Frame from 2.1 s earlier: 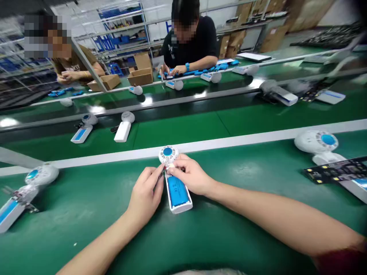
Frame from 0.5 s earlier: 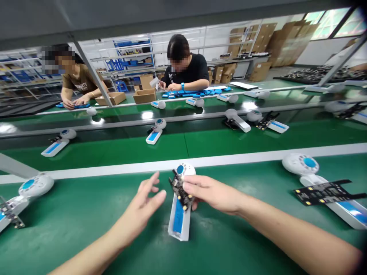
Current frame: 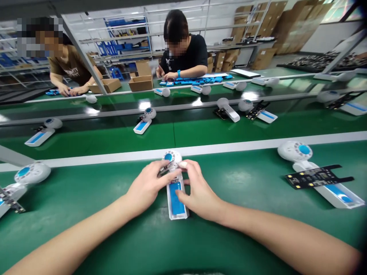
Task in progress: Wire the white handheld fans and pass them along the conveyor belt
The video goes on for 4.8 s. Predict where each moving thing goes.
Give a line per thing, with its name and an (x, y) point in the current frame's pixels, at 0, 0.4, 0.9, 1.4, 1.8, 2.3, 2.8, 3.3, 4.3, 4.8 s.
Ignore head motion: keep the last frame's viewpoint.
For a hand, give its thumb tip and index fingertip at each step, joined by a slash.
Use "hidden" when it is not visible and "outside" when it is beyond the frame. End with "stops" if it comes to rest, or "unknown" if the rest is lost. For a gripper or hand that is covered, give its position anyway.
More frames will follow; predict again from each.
white handheld fan with blue battery: (175, 185) (173, 183) (170, 186) (170, 186) (172, 189) (172, 186) (173, 188) (176, 188) (100, 124) (87, 129)
white handheld fan with blue battery: (228, 109) (228, 109) (228, 109) (228, 109) (228, 109) (228, 109) (228, 109) (228, 109) (228, 109) (148, 111)
white handheld fan with blue battery: (258, 111) (258, 111) (258, 111) (258, 111) (258, 111) (258, 111) (258, 111) (258, 111) (178, 115) (185, 141)
left hand: (162, 178)/(179, 172) (158, 180)/(169, 177) (164, 182)/(165, 184) (158, 181)/(166, 170) (157, 184)/(168, 177) (159, 182)/(166, 174) (161, 184)/(168, 171) (161, 188)/(168, 171) (109, 122)/(108, 112) (146, 124)/(144, 118)
right hand: (180, 190)/(177, 166) (177, 187)/(174, 168) (167, 184)/(165, 189) (168, 178)/(170, 186) (168, 179)/(170, 188) (169, 179)/(174, 186) (169, 178)/(175, 188) (171, 177)/(177, 187) (179, 128)/(185, 115) (196, 153)/(194, 138)

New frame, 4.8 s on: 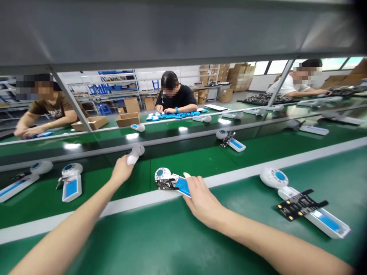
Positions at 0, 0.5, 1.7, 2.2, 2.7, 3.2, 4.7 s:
white handheld fan with blue battery: (135, 154) outside stops
white handheld fan with blue battery: (174, 183) (178, 261) (172, 263) (171, 273) (163, 265) (166, 265) (78, 203)
white handheld fan with blue battery: (231, 141) (231, 141) (231, 141) (231, 141) (231, 141) (231, 141) (182, 231)
left hand: (133, 163)/(130, 157) outside/(76, 262) (160, 248)/(169, 245) (160, 250)/(163, 242) (156, 234)/(156, 234) (153, 239)/(160, 219) (161, 223)/(172, 201)
right hand: (187, 194)/(183, 176) outside/(186, 249) (171, 249)/(168, 250) (165, 249)/(167, 254) (162, 239)/(164, 249) (162, 235)/(165, 245) (195, 258)/(189, 213)

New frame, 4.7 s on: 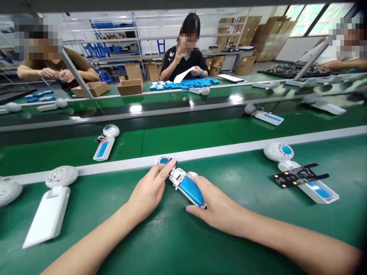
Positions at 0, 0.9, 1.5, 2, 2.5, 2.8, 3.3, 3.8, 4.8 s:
white handheld fan with blue battery: (182, 182) (175, 191) (178, 192) (181, 196) (126, 128) stops
white handheld fan with blue battery: (264, 115) (264, 115) (264, 115) (264, 115) (226, 114) (202, 125) (182, 200) (178, 197) (160, 207)
left hand: (163, 178)/(174, 161) (165, 183)/(166, 185) (159, 186)/(167, 172) (163, 194)/(173, 178) (137, 145)/(134, 128) (165, 163)/(160, 142) (162, 188)/(172, 185) (170, 196)/(172, 190) (151, 193)/(156, 185)
right hand: (190, 204)/(188, 173) (171, 188)/(170, 191) (169, 179)/(169, 187) (171, 185)/(174, 195) (223, 121)/(230, 118) (204, 140)/(208, 133) (188, 191)/(185, 192) (174, 191)/(175, 193) (163, 198)/(163, 203)

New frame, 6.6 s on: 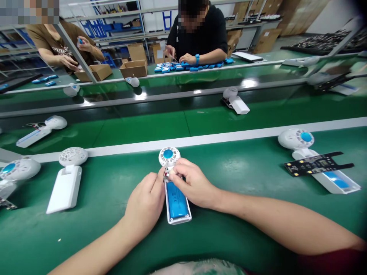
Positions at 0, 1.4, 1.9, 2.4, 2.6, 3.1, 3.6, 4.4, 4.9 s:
white handheld fan with blue battery: (174, 186) (38, 119) stops
white handheld fan with blue battery: (236, 101) (214, 94) (194, 161) (188, 174) (188, 173) (192, 171) (185, 176) (185, 178) (123, 116)
left hand: (163, 183)/(166, 169) (140, 135)/(135, 122) (170, 154)/(169, 139) (173, 170)/(179, 161) (176, 167)/(179, 162) (180, 171)/(177, 173) (167, 168)/(170, 151) (172, 179)/(181, 161) (149, 135)/(162, 124)
right hand: (172, 173)/(179, 183) (206, 108)/(213, 101) (196, 171)/(192, 175) (186, 165)/(186, 168) (187, 167)/(186, 169) (186, 172)/(182, 171) (178, 165)/(178, 171) (182, 165)/(186, 176) (207, 116)/(211, 107)

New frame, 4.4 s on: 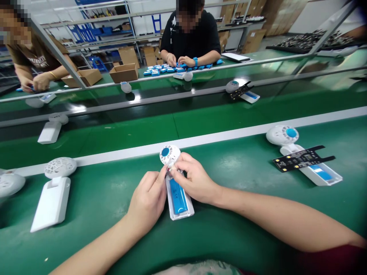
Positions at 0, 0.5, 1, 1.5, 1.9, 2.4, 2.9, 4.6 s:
white handheld fan with blue battery: (176, 183) outside stops
white handheld fan with blue battery: (242, 91) (242, 91) (218, 92) (180, 181) (180, 180) (177, 178) (177, 184) (76, 144)
white handheld fan with blue battery: (300, 155) (300, 155) (300, 155) (300, 155) (300, 155) (300, 155) (300, 155) (244, 145)
left hand: (164, 183)/(171, 165) (139, 140)/(151, 128) unknown
right hand: (174, 169)/(178, 179) (197, 117)/(201, 108) (219, 101)/(224, 102) (196, 194)/(192, 177) (177, 177)/(176, 180) (175, 173)/(176, 178) (172, 172)/(178, 181) (249, 165)/(248, 149)

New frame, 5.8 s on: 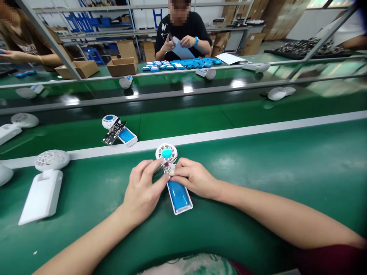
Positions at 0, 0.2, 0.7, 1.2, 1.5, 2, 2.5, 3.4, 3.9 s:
white handheld fan with blue battery: (45, 186) (45, 186) (45, 186) (45, 186) (35, 173) (128, 178) (151, 177) (147, 179) (148, 178)
white handheld fan with blue battery: (174, 180) (170, 180) (164, 180) (154, 181) (119, 112) stops
left hand: (162, 180)/(169, 176) (159, 174)/(159, 159) (156, 176)/(163, 160) (157, 182)/(163, 160) (86, 178)/(44, 156) (118, 175)/(142, 172) (150, 183)/(142, 150) (137, 178)/(142, 175) (135, 178)/(139, 177)
right hand: (172, 179)/(168, 179) (168, 176)/(168, 182) (166, 167)/(169, 176) (163, 168)/(168, 179) (160, 110)/(160, 101) (151, 162)/(148, 158) (156, 178)/(150, 173) (148, 182)/(144, 181) (143, 177)/(142, 180)

